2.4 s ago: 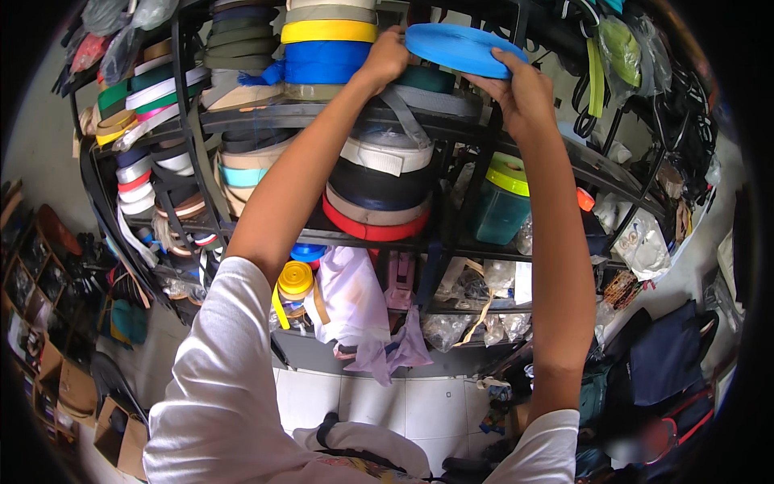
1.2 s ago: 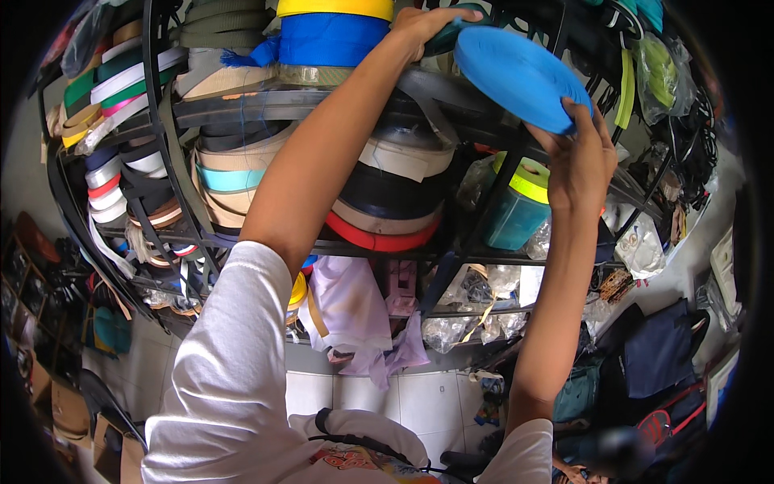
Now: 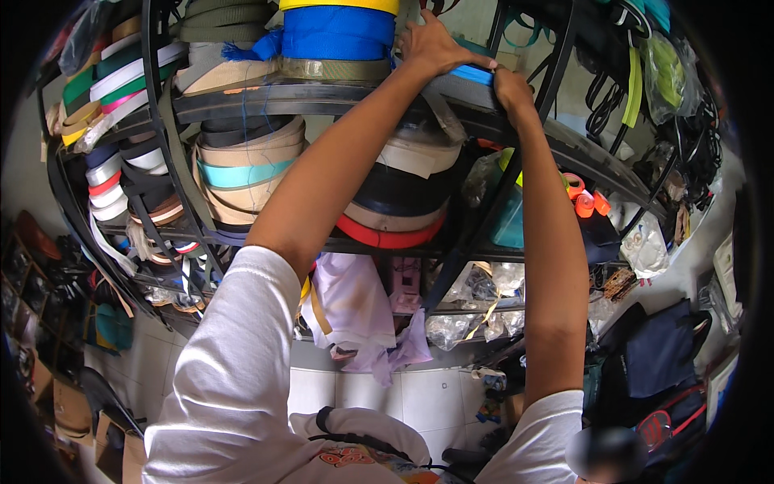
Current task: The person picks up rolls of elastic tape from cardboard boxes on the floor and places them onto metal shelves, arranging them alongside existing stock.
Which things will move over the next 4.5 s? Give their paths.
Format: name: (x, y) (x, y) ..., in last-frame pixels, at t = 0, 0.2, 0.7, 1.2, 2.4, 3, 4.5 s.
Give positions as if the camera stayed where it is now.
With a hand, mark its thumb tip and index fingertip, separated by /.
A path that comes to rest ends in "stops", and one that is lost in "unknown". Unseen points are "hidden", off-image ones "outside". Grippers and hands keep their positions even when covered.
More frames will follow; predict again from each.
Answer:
light blue tape roll: (469, 74) (467, 72) (454, 70) stops
dark green tape roll: (469, 51) (464, 46) (450, 48) (458, 48) stops
left hand: (489, 66)/(418, 15) (487, 68)/(406, 16) (480, 68)/(402, 29) (326, 227)/(317, 217) unknown
right hand: (499, 65)/(498, 69) (498, 49)/(496, 61) (487, 40)/(484, 58) (415, 189)/(411, 184) unknown

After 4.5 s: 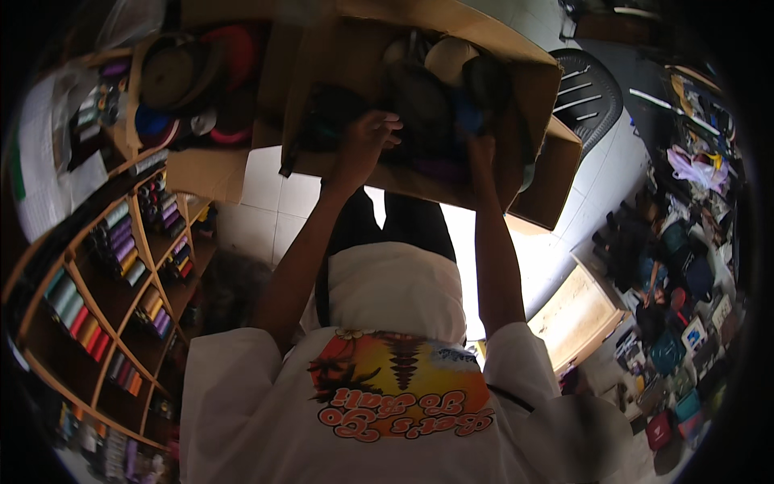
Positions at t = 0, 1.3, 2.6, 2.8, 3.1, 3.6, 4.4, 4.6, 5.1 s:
medium blue tape roll: (468, 116) (536, 255) (622, 353) (636, 346) (660, 336) (695, 305) hidden hidden hidden
left hand: (393, 123)/(396, 119) (550, 243)/(541, 223) (633, 346)/(636, 330) (646, 339)/(651, 325) (668, 324)/(671, 318) (701, 291)/(703, 280) unknown
right hand: (459, 130)/(472, 130) (563, 275)/(548, 243) (621, 364)/(624, 351) (634, 357)/(635, 347) (655, 345)/(657, 337) (685, 310)/(697, 304) unknown

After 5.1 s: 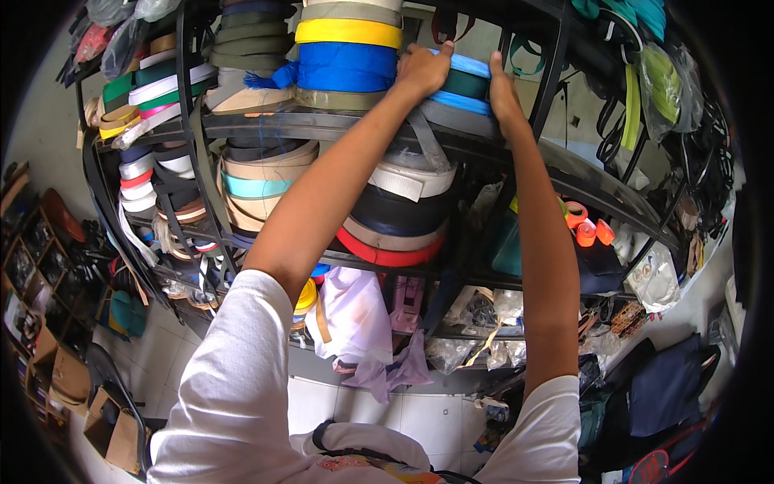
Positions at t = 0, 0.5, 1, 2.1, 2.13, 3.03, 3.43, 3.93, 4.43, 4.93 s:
medium blue tape roll: (461, 64) (450, 62) (451, 56) outside outside outside outside outside hidden hidden
left hand: (447, 39)/(408, 43) (437, 45)/(403, 50) (471, 64)/(413, 40) outside outside outside outside (87, 175)/(104, 170) unknown
right hand: (492, 47)/(492, 66) (488, 51)/(490, 72) (488, 47)/(491, 57) outside outside outside outside (122, 185)/(127, 185) unknown

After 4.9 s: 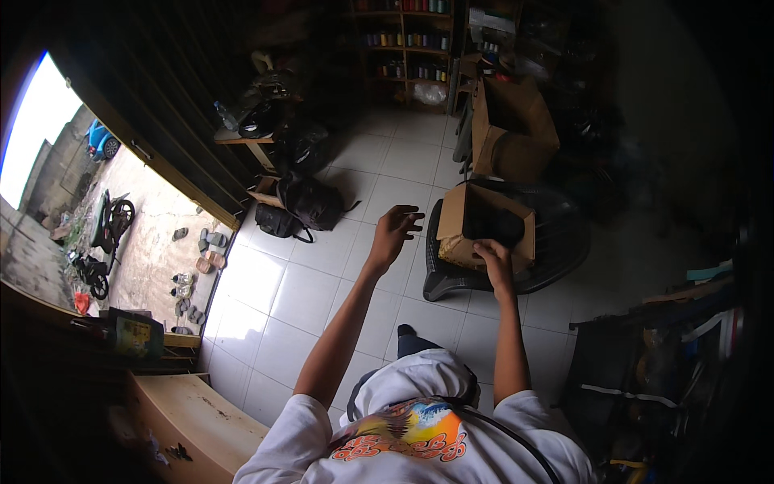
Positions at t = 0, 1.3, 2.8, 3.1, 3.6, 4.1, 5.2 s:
dark royal blue tape roll: hidden hidden hidden hidden hidden (504, 150) (516, 104)
left hand: (413, 213)/(416, 209) (469, 82)/(473, 88) (507, 141)/(513, 140) (510, 139)/(516, 138) (519, 135)/(517, 135) (516, 138)/(518, 137) (512, 102)/(516, 109)
right hand: (475, 243)/(473, 243) (498, 125)/(497, 130) (493, 158)/(494, 171) (483, 155)/(490, 171) (484, 159)/(492, 168) (501, 147)/(505, 153) (516, 100)/(523, 111)

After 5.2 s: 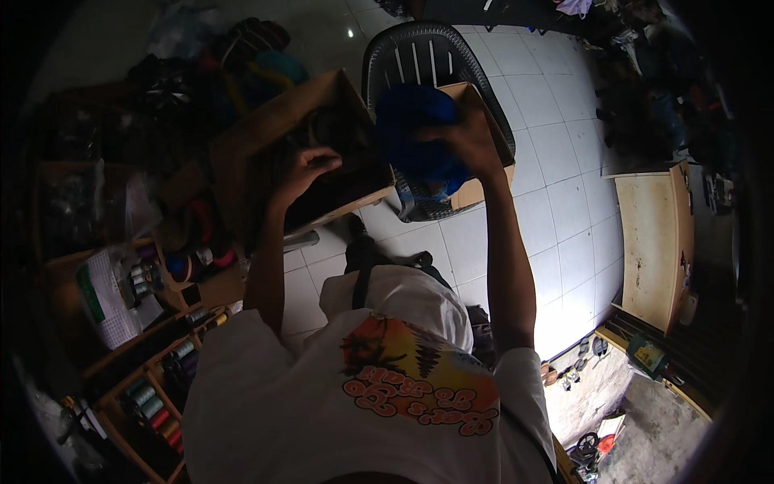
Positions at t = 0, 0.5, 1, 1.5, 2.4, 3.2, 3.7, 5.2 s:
dark royal blue tape roll: (421, 136) (469, 166) (584, 270) (635, 281) (698, 141) (676, 42) hidden hidden
left hand: (337, 162)/(337, 154) (422, 136)/(420, 107) (589, 268)/(585, 241) (645, 273)/(641, 264) (698, 139)/(683, 125) (684, 58)/(678, 50) unknown
right hand: (426, 134)/(430, 120) (493, 179)/(490, 143) (618, 279)/(609, 267) (635, 311)/(636, 300) (705, 153)/(703, 151) unknown

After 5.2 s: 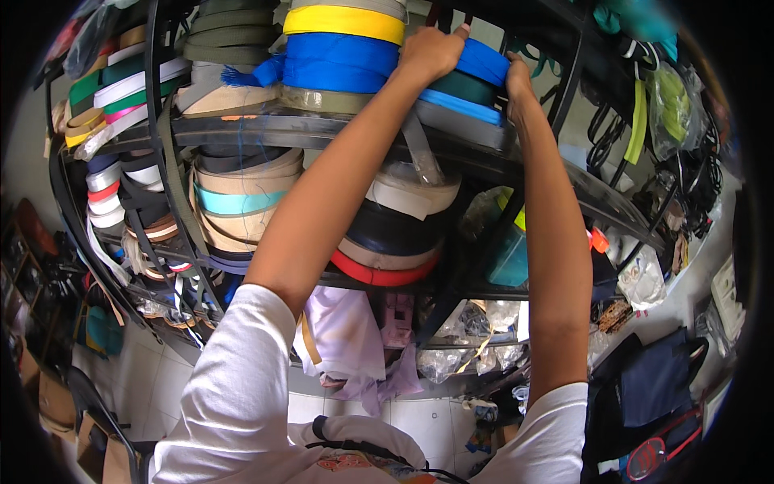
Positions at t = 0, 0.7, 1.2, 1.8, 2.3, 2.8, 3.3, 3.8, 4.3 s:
dark royal blue tape roll: (476, 60) (460, 55) (460, 55) (457, 55) (450, 53) (438, 41) hidden hidden hidden
left hand: (469, 27)/(442, 44) (452, 28)/(410, 41) (434, 67)/(406, 52) (440, 89)/(416, 74) (457, 117)/(441, 91) outside/(203, 482) unknown
right hand: (513, 51)/(507, 64) (501, 39)/(493, 52) (510, 52)/(507, 74) (480, 46)/(500, 54) (474, 45)/(507, 48) (189, 470)/(188, 465) unknown

